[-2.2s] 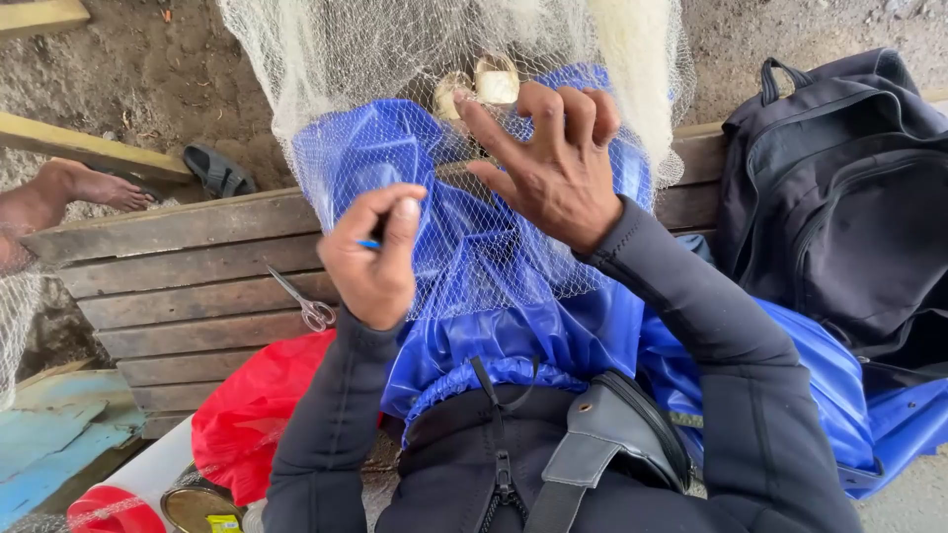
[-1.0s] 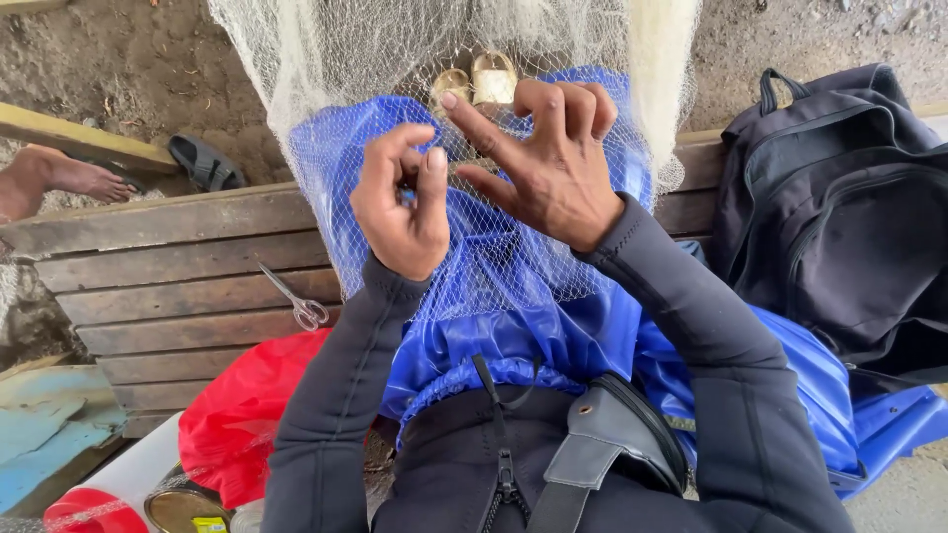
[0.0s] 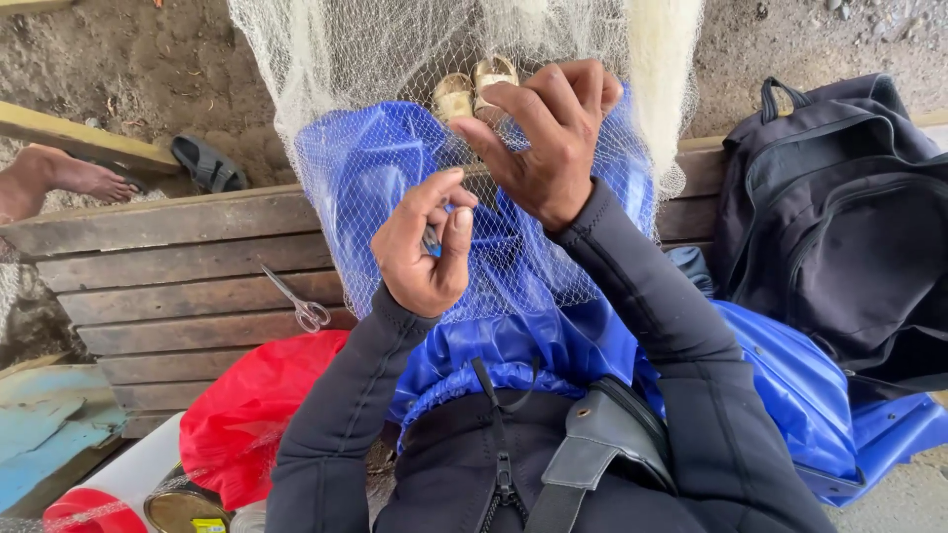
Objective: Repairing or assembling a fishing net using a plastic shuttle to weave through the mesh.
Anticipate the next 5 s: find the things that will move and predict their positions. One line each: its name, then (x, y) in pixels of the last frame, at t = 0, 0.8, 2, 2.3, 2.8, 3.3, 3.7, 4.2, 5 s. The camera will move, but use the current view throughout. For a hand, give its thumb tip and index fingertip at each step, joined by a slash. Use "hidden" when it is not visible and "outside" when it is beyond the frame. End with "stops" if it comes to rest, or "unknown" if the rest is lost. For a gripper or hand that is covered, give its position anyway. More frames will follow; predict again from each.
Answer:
blue plastic netting shuttle: (434, 249) (429, 283) (478, 118) (498, 126) (546, 112) (478, 189) (422, 110) (410, 128) (389, 56)
white mesh fishing net: (474, 126) (479, 117) (481, 121) (482, 117) (478, 116) (490, 111) (500, 112) (500, 107) (498, 104)
left hand: (460, 211)/(458, 176) (457, 271)/(499, 254) (476, 126)/(465, 129) (492, 135)/(490, 134) (556, 110)/(561, 86) (463, 287)/(498, 251) (485, 99)/(508, 85) (515, 255)/(509, 169) (532, 170)/(486, 149)
right hand: (454, 126)/(485, 104) (467, 105)/(502, 94) (556, 164)/(493, 136) (555, 157)/(500, 145) (534, 152)/(533, 156) (522, 142)/(522, 140) (521, 146)/(513, 121) (525, 146)/(518, 118) (525, 161)/(507, 114)

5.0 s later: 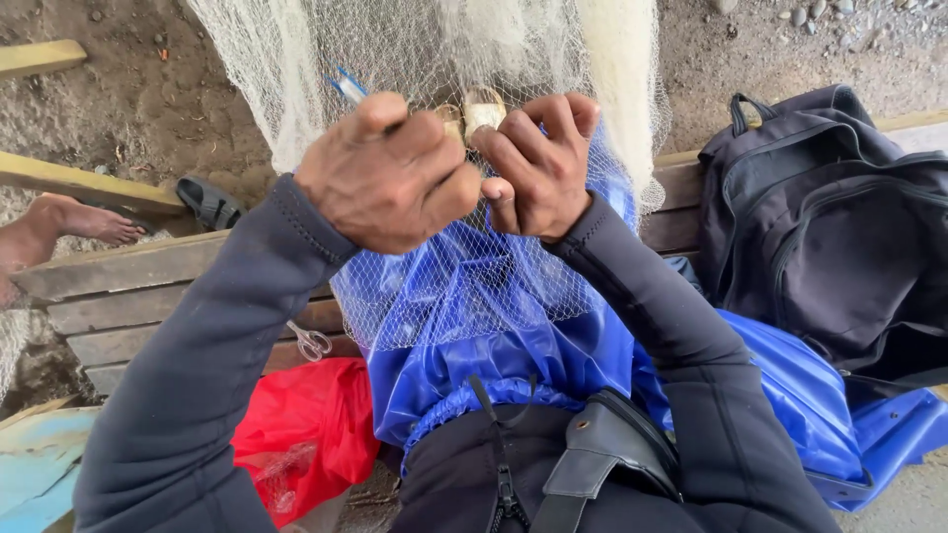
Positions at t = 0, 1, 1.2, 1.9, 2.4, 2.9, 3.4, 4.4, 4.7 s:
blue plastic netting shuttle: (363, 101) (429, 209) (437, 222) hidden hidden hidden hidden (414, 267) (385, 256)
left hand: (501, 194)/(457, 177) (434, 228)/(424, 177) (442, 213)/(431, 162) (468, 229)/(459, 191) (466, 230)/(458, 190) (467, 232)/(458, 195) (452, 228)/(454, 195) (448, 238)/(450, 213) (421, 231)/(429, 216)
right hand: (492, 187)/(478, 145) (479, 161)/(472, 149) (483, 161)/(475, 145) (489, 173)/(474, 147) (486, 181)/(469, 153) (475, 209)/(447, 148) (470, 207)/(446, 141) (507, 135)/(473, 129) (494, 116)/(477, 101)

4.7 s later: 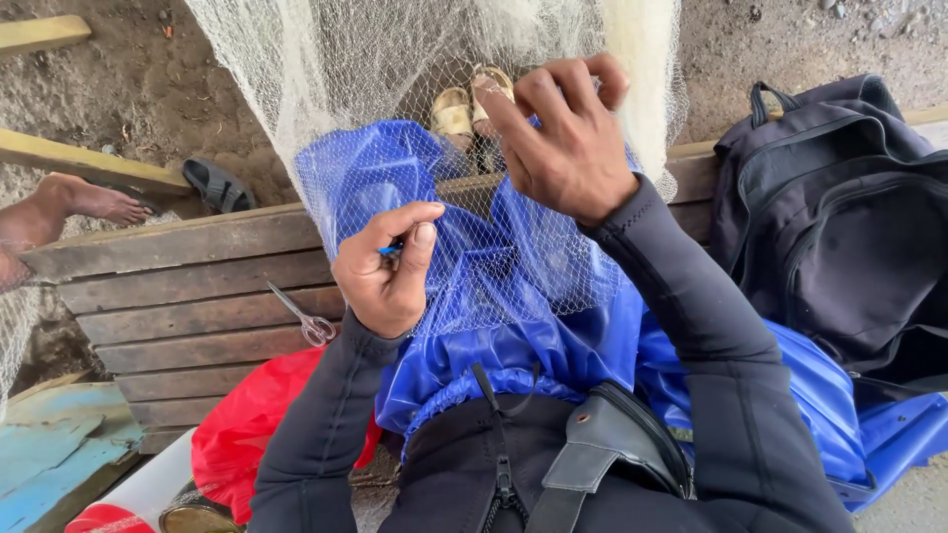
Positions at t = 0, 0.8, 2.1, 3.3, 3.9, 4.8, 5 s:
blue plastic netting shuttle: (388, 250) (395, 252) (367, 176) (392, 218) (392, 217) (377, 197) (414, 128)
white mesh fishing net: (467, 127) (468, 126) (468, 128) (461, 119) (465, 108) stops
left hand: (426, 225)/(434, 209) (434, 230)/(439, 211) (385, 113)/(407, 71) (429, 200)/(436, 168) (412, 179)/(418, 155) (372, 210)/(381, 155) (413, 138)/(412, 121)
right hand: (504, 106)/(486, 91) (512, 92)/(474, 89) (481, 114)/(467, 126) (481, 95)/(439, 77) (514, 99)/(462, 76) (501, 91)/(496, 99) (508, 89)/(507, 96)

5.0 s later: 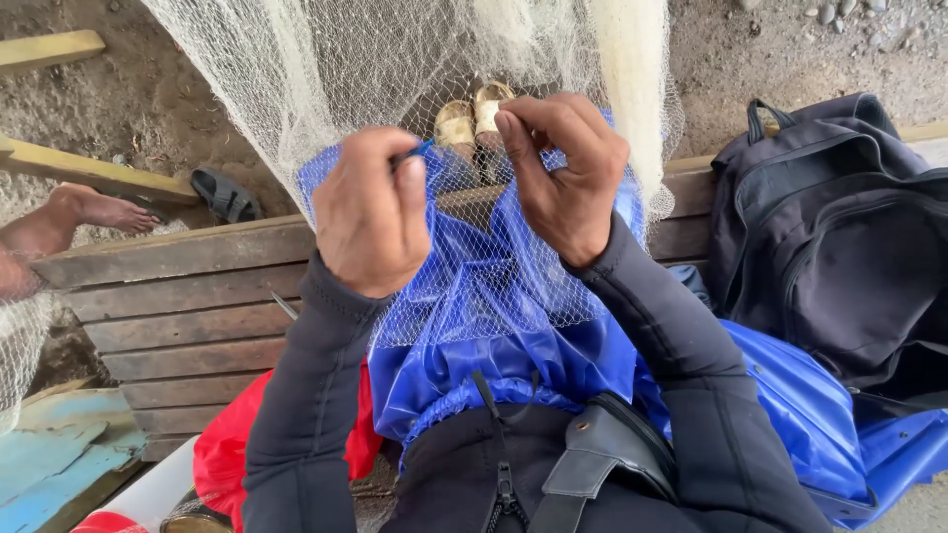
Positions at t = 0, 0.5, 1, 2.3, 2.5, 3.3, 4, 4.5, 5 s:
blue plastic netting shuttle: (412, 152) (473, 112) (496, 129) (497, 133) (465, 125) (331, 58) (415, 209) (384, 233) (359, 191)
white mesh fishing net: (459, 133) (466, 131) (475, 134) (485, 126) (481, 128) (469, 129) stops
left hand: (410, 163)/(410, 146) (450, 108)/(480, 96) (513, 148)/(505, 98) (504, 139)/(504, 131) (494, 120)/(503, 104) (435, 80)/(428, 70) (428, 183)/(454, 153) (431, 217)/(467, 196) (444, 203)/(474, 162)
right hand: (501, 116)/(501, 122) (523, 126)/(519, 117) (545, 121)/(539, 114) (515, 134)/(515, 126) (495, 134)/(513, 113) (461, 138)/(472, 99) (471, 116)/(498, 104) (475, 123)/(486, 131) (454, 146)/(497, 123)

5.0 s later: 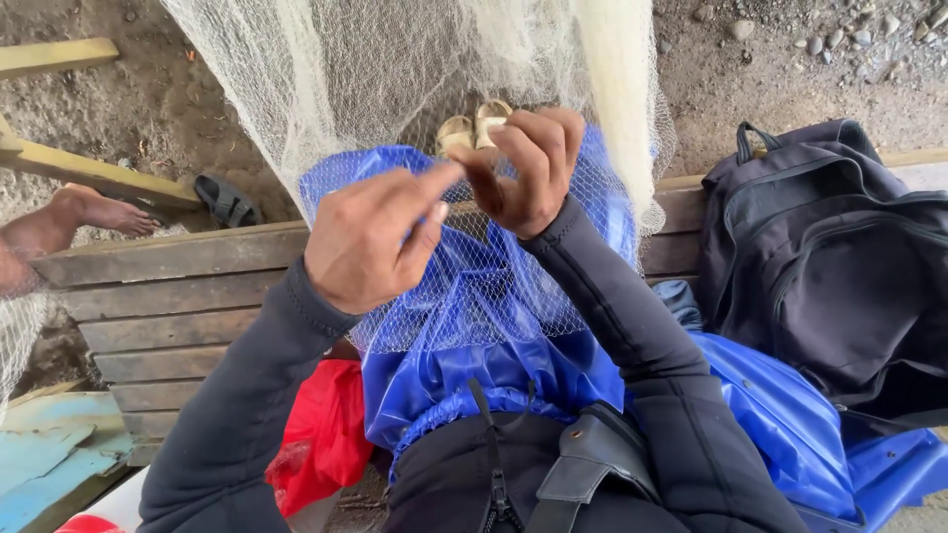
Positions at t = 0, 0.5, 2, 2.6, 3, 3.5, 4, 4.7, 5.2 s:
blue plastic netting shuttle: (359, 191) (335, 145) (406, 90) (469, 193) (401, 269) (394, 228) (392, 195) (400, 220) (429, 233)
white mesh fishing net: (462, 141) (463, 139) (485, 139) (476, 138) (476, 137) (464, 138) stops
left hand: (440, 205)/(470, 167) (401, 155)/(419, 96) (464, 119)/(473, 140) (531, 250)/(536, 266) (422, 283)/(453, 283) (428, 211)/(444, 189) (437, 186)/(449, 157) (443, 210)/(460, 175) (459, 235)/(471, 181)
right hand: (452, 153)/(493, 131) (496, 129)/(524, 107) (552, 143)/(530, 137) (522, 141)/(506, 150) (521, 152)/(506, 155) (462, 176)/(458, 163) (453, 147)/(483, 98) (490, 142)/(475, 140) (475, 133)/(469, 135)

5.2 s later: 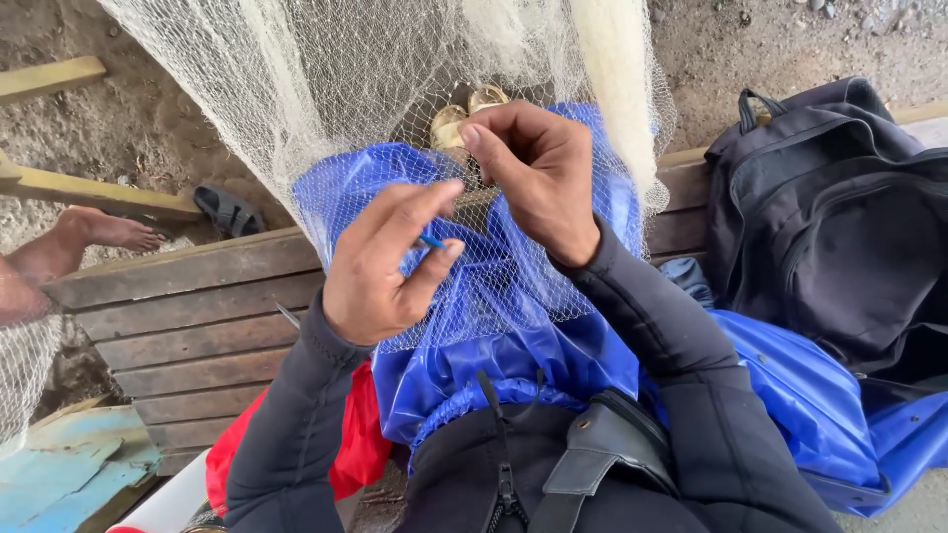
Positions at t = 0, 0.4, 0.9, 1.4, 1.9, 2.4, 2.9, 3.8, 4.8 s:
blue plastic netting shuttle: (424, 238) (369, 168) (411, 115) (457, 140) (484, 223) (404, 186) (390, 140) (390, 97) (365, 131)
white mesh fishing net: (452, 139) (452, 147) (454, 141) (450, 143) (450, 139) (453, 140) (467, 135) (477, 128) (476, 133)
left hand: (455, 238)/(463, 181) (405, 125)/(431, 96) (395, 95)/(435, 101) (475, 157)/(464, 122) (543, 302)/(548, 311) (440, 180)/(447, 156) (433, 121)/(454, 117) (439, 61)/(464, 54) (414, 107)/(438, 87)
right hand: (464, 131)/(459, 133) (488, 119)/(485, 125) (504, 108)/(498, 103) (510, 122)/(499, 116) (474, 143)/(465, 143) (479, 127)/(470, 121) (463, 112)/(484, 105) (455, 117)/(466, 104) (454, 119)/(464, 106)

